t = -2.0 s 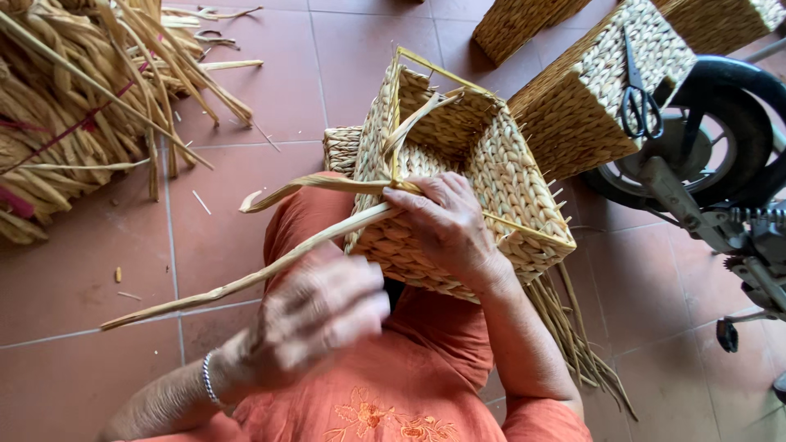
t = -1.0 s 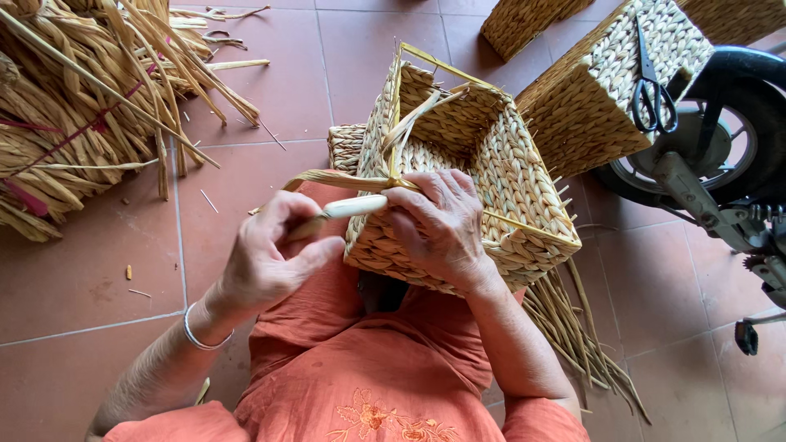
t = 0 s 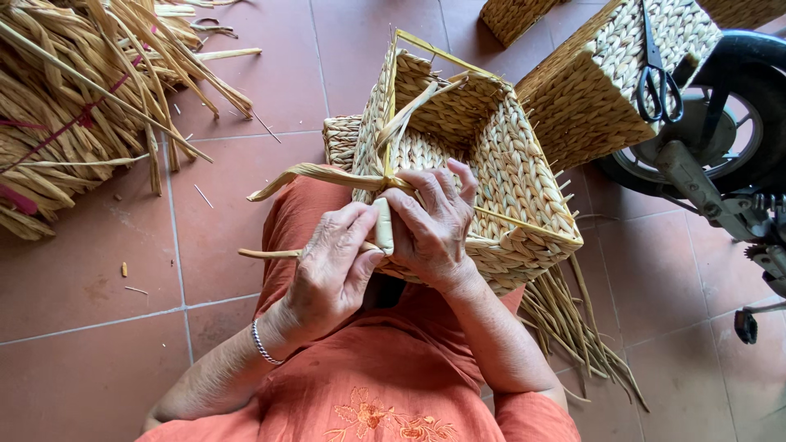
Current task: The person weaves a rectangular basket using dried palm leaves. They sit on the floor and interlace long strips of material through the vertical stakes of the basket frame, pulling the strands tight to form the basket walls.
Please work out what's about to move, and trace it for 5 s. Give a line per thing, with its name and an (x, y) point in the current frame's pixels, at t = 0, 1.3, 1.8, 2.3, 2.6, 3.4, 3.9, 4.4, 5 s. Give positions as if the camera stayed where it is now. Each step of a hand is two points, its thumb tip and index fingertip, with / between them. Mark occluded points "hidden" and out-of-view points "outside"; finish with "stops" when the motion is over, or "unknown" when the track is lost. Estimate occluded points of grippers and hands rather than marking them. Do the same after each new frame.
rectangular woven basket with yellow frame: (459, 163) (456, 163) (452, 162) (446, 162) (451, 162) (459, 182) (435, 186) (446, 188) (447, 180)
pale greenish dried leaf strip: (366, 246) (237, 198) (269, 85) (201, 100) (290, 74) (565, 57) (487, 173) (480, 190) (567, 162)
long wide tan leaf strip: (317, 172) (331, 170) (333, 169) (293, 184) (295, 188) (452, 261) (446, 305) (426, 321) (454, 306)
left hand: (384, 250)/(375, 208) (319, 210)/(312, 188) (341, 181)/(323, 169) (376, 167)/(373, 162) (369, 149)/(366, 136) (337, 75)/(335, 81) (338, 138)/(322, 121) (336, 150)/(312, 98) (551, 232)/(566, 224)
right hand: (380, 206)/(386, 195) (395, 210)/(410, 155) (402, 200)/(415, 161) (406, 194)/(420, 156) (388, 182)/(406, 179) (688, 197)/(670, 195) (581, 229)/(582, 225) (578, 233)/(585, 221) (588, 232)/(597, 227)

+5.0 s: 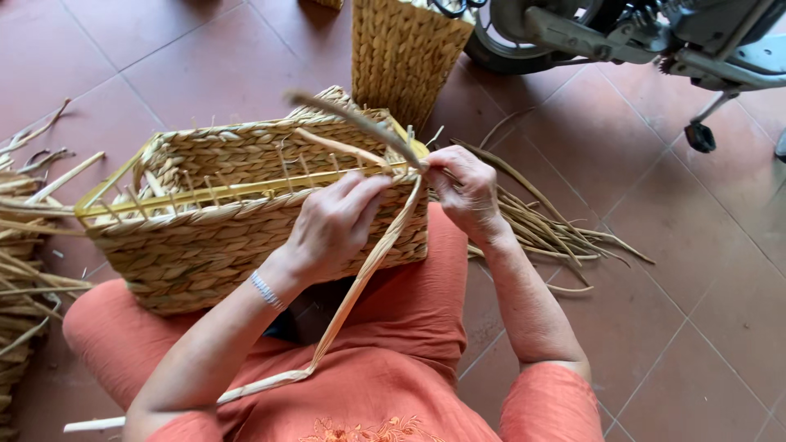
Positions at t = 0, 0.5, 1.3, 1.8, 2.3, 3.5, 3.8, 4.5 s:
pale greenish dried leaf strip: (359, 122) (349, 152) (355, 212) (363, 208) (317, 247) (348, 260) (347, 266) (274, 226)
long wide tan leaf strip: (341, 313) (355, 307) (354, 305) (299, 262) (326, 247) (201, 253) (218, 283) (195, 274)
short tan leaf strip: (341, 147) (341, 147) (341, 147) (341, 147) (373, 155) (379, 162) (378, 157) hidden
left hand: (376, 197)/(381, 182) (405, 214)/(413, 194) (355, 227)/(366, 205) (358, 203)/(357, 177) (356, 141)/(350, 145) (307, 228)/(301, 212) (317, 252)/(317, 242) (315, 217)/(325, 202)
right hand: (427, 167)/(426, 160) (417, 170)/(418, 162) (408, 161)/(426, 136) (403, 186)/(399, 174) (407, 168)/(405, 161) (387, 180)/(394, 173) (389, 176)/(398, 167) (387, 198)/(376, 173)

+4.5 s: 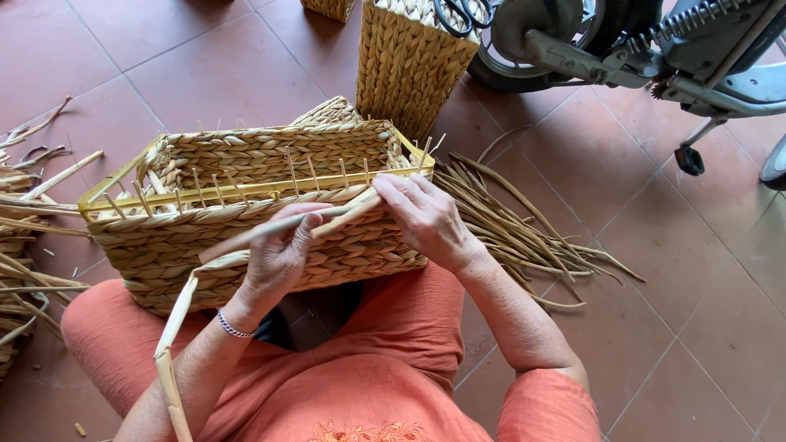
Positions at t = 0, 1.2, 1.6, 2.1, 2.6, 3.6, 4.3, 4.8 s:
pale greenish dried leaf strip: (276, 227) (285, 247) (340, 207) (314, 208) (291, 214) (308, 247) (345, 207) hidden
long wide tan leaf strip: (196, 273) (215, 266) (203, 277) (154, 320) (192, 289) (221, 280) (203, 275) (215, 282)
left hand: (317, 219)/(327, 205) (362, 230)/(370, 203) (318, 218)/(323, 192) (290, 227)/(277, 204) (335, 233)/(325, 222) (334, 225)/(302, 209) (328, 199)/(326, 183) (355, 200)/(347, 194)
right hand: (389, 203)/(380, 178) (380, 189)/(371, 182) (364, 182)/(370, 179) (373, 177)/(371, 172) (362, 191)/(364, 185) (368, 196)/(367, 175) (364, 188)/(363, 179) (369, 190)/(369, 185)

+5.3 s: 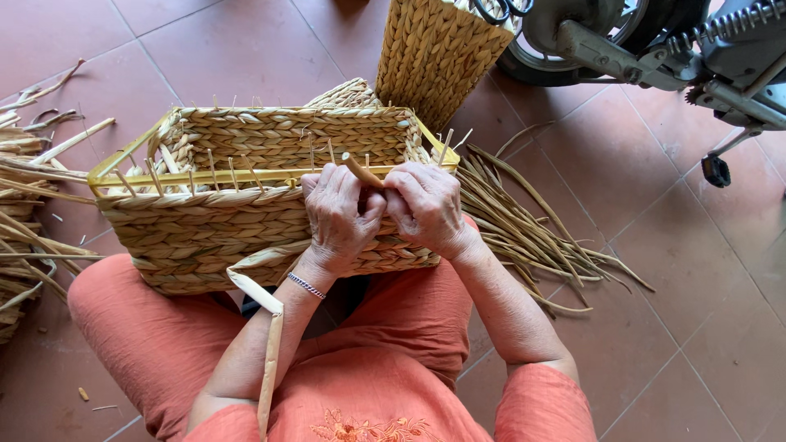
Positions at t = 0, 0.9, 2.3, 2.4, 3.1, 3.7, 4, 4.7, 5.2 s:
pale greenish dried leaf strip: hidden (353, 209) (362, 274) (373, 278) (365, 267) (347, 262) (337, 258) (290, 187) (336, 184)
long wide tan leaf strip: (233, 270) (211, 272) (309, 280) (284, 275) (204, 265) (190, 238) (197, 236) (190, 342) (288, 273)
short tan leaf strip: (362, 172) (337, 196) hidden hidden (354, 223) (353, 206) (342, 208) (338, 176) hidden
left hand: (376, 191)/(369, 185) (367, 267)/(365, 254) (371, 218)/(372, 206) (370, 231)/(378, 217) (295, 232)/(289, 217) (339, 226)/(337, 208) (309, 179)/(311, 168) (352, 223)/(356, 209) (315, 202)/(323, 172)
right hand: (387, 190)/(389, 182) (382, 170)/(383, 167) (376, 178)/(372, 169) (373, 178)/(371, 169) (369, 173)/(378, 167) (375, 201)/(354, 180) (373, 211)/(350, 184) (363, 183)/(353, 168) (347, 183)/(353, 179)

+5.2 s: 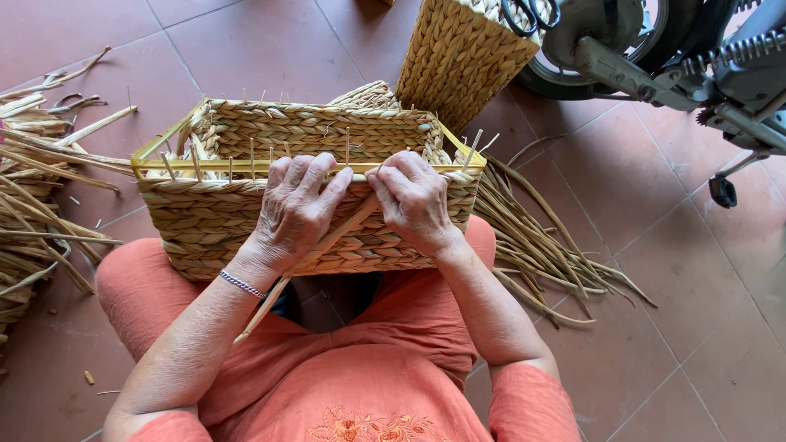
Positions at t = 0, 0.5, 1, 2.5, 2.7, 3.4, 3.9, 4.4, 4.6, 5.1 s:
pale greenish dried leaf strip: (356, 179) (348, 191) (358, 184) (314, 183) (345, 187) (300, 183) stops
long wide tan leaf strip: (301, 264) (292, 288) (361, 217) stops
thin dried leaf strip with dark tip: hidden hidden hidden (521, 208) (515, 232) (270, 227) (237, 221) (264, 229) (278, 230) (280, 246)
left hand: (336, 195)/(347, 166) (338, 198)/(338, 183) (353, 187)/(345, 184) (297, 197)/(296, 188) (349, 221)/(350, 210) (225, 209)/(228, 207) (142, 209)/(139, 202) (200, 228)/(206, 244) (280, 244)/(269, 224) (292, 245)/(285, 237)
right hand: (369, 178)/(375, 175) (372, 173)/(376, 172) (422, 173)/(424, 165) (512, 228)/(523, 222) (508, 246)/(526, 236) (395, 262)/(396, 254) (398, 238)/(400, 230) (402, 236)/(401, 226) (400, 241)/(400, 233) (366, 265)/(361, 243)

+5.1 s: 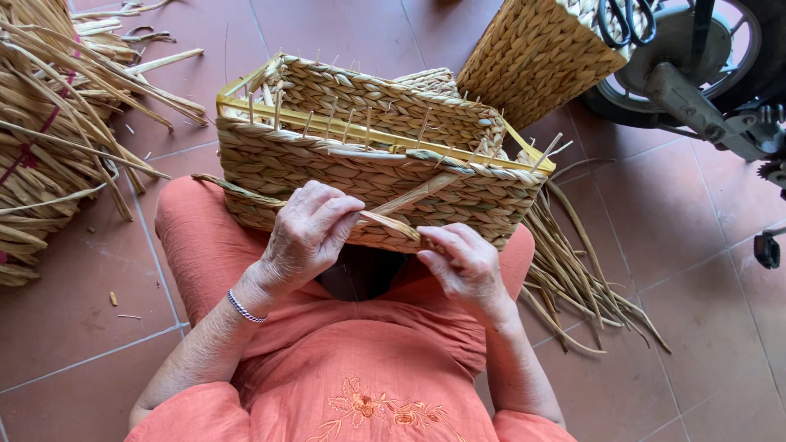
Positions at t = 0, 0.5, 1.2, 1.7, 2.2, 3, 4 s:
rectangular woven basket with yellow frame: (375, 157) (375, 157) (403, 160) (402, 161) (401, 163) (425, 173) (390, 151)
thin dried leaf strip with dark tip: (350, 214) (355, 204) (569, 253) (541, 286) (535, 286) hidden hidden
long slender dried leaf strip: hidden hidden hidden hidden (548, 279) (556, 243) (237, 187)
left hand: (359, 216)/(356, 206) (330, 210)/(334, 198) (349, 189)/(344, 152) unknown
right hand: (422, 251)/(423, 228) (449, 246)/(452, 233) (624, 284)/(620, 280) (532, 274)/(537, 266) (527, 262)/(526, 259) (566, 285)/(569, 277) (471, 170)/(479, 150)

